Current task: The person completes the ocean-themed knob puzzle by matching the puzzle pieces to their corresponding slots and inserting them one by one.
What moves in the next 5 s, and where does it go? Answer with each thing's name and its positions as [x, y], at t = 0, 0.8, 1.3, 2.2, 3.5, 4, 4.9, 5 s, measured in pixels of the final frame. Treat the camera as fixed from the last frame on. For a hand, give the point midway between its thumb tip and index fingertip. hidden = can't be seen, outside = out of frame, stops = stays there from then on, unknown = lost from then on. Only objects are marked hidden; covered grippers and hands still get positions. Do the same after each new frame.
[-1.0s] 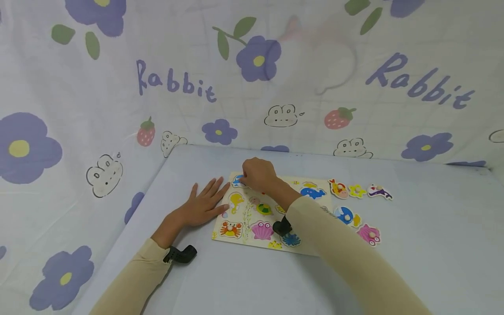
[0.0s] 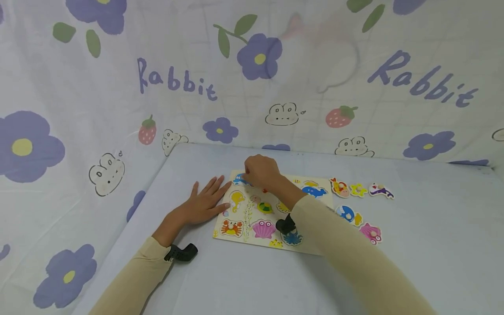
right hand: [251, 174] [297, 186] [327, 199] [344, 214] [341, 213] stops

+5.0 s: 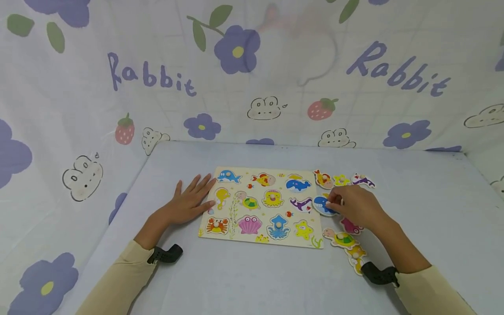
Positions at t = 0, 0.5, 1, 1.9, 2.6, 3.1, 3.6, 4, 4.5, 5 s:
dark blue whale puzzle piece: [325, 206] [323, 204] [317, 200] [298, 186] stops
right hand: [325, 203] [325, 202] [317, 197] [300, 182] [297, 180] [297, 181] [297, 181] [297, 182] [308, 186] [321, 206]

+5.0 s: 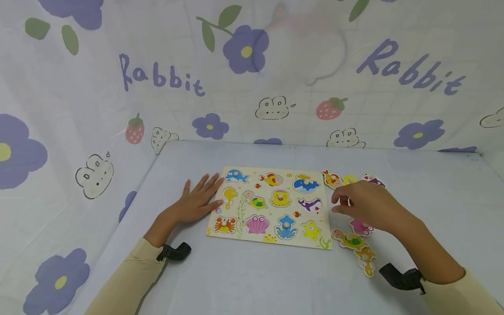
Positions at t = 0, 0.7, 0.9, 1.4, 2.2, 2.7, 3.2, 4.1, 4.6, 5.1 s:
green turtle puzzle piece: [348, 240] [348, 240] [348, 240] [348, 239] [348, 239] [349, 239] [348, 238] [340, 232] [327, 225] [314, 215]
right hand: [329, 206] [333, 230] [335, 232] [340, 234] [344, 233] [344, 233] [344, 233] [336, 227] [325, 220] [313, 211]

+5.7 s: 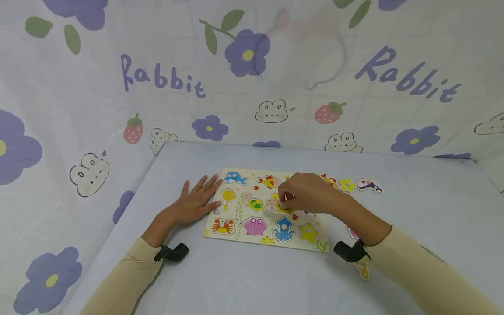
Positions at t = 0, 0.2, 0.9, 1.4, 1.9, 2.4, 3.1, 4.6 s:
green turtle puzzle piece: [281, 206] [268, 204] [254, 203] stops
right hand: [283, 203] [272, 201] [258, 197] [256, 199] [261, 198] [297, 205] [338, 235] [349, 254]

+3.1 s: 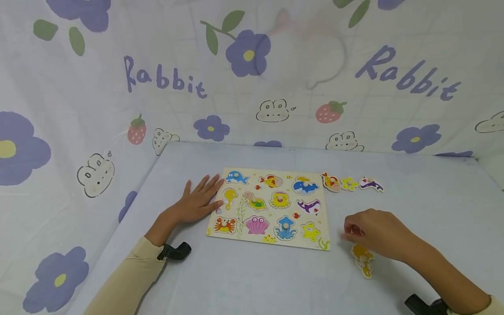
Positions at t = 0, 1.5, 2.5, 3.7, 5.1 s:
yellow seahorse puzzle piece: [363, 260] [357, 259] [311, 233] [249, 202] [228, 198]
right hand: [339, 233] [350, 251] [310, 226] [254, 199] [233, 195]

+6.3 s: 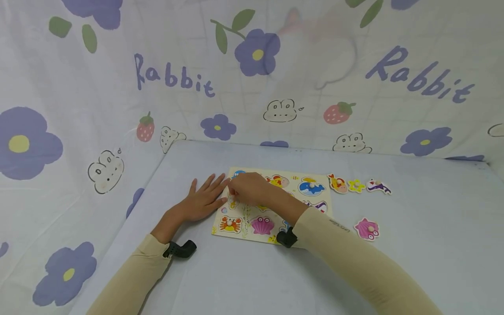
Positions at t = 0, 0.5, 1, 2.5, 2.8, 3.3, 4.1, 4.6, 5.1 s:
right hand: [239, 195] [248, 198] [268, 213] [295, 211] [300, 210] [317, 202] [340, 187] [339, 181] [335, 183]

